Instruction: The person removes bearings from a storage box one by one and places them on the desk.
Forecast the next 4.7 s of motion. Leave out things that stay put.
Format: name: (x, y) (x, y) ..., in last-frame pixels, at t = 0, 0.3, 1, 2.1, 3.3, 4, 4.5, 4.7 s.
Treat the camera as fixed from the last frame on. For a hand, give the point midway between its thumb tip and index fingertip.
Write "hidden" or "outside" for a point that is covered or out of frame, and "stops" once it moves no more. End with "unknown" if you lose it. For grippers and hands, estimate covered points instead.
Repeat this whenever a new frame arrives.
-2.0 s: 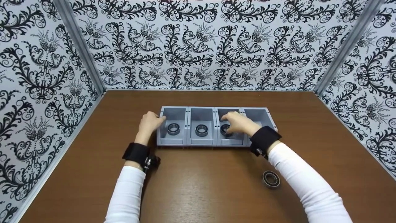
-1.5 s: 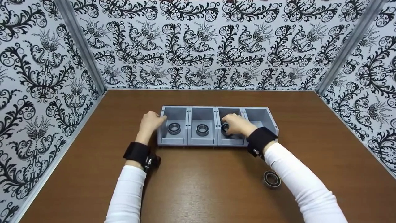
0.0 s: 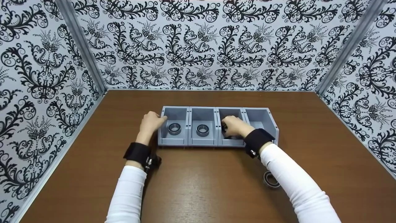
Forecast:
black and silver ball bearing: (228, 130) (228, 130) (227, 130) (228, 127) (229, 122) (230, 120) stops
right hand: (228, 133) (228, 133) (229, 134) (228, 130) (226, 127) stops

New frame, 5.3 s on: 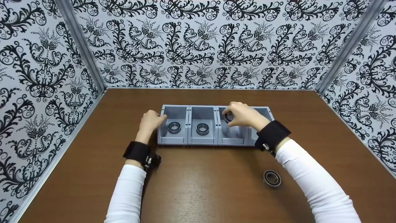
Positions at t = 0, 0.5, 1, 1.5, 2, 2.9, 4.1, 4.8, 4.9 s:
black and silver ball bearing: (231, 117) (233, 118) (234, 120) (233, 124) (233, 130) (235, 140) (237, 151) (237, 159) (238, 161)
right hand: (227, 121) (229, 122) (230, 124) (230, 127) (230, 133) (232, 143) (234, 155) (236, 166) (236, 167)

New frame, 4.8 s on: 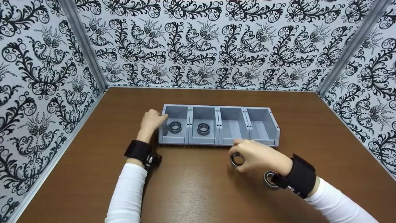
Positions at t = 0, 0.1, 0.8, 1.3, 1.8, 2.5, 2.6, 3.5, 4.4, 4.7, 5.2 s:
black and silver ball bearing: (238, 160) (238, 161) (239, 169) (238, 174) (237, 176) stops
right hand: (237, 166) (237, 167) (237, 175) (236, 179) (235, 181) stops

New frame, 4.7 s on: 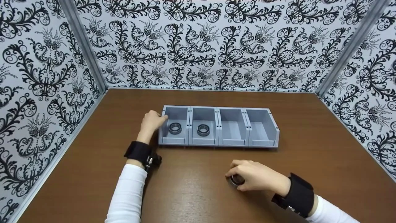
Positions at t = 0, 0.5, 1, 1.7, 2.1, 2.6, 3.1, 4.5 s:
right hand: (233, 184) (234, 183) (238, 172) (250, 153) (260, 144) (273, 135) (279, 133) (272, 134)

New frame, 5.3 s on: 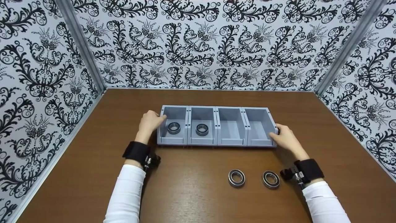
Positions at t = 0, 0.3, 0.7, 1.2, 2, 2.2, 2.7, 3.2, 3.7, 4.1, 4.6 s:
left hand: (164, 121) (164, 121) (164, 121) (165, 120) (164, 121) (165, 122) (165, 119) (171, 113) (180, 114) (186, 115) (195, 117)

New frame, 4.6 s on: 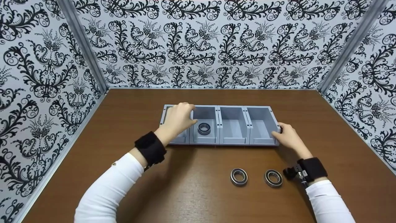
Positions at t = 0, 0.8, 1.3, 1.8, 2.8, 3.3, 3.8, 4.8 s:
left hand: (197, 117) (209, 122) (212, 125) (212, 128) (208, 131) stops

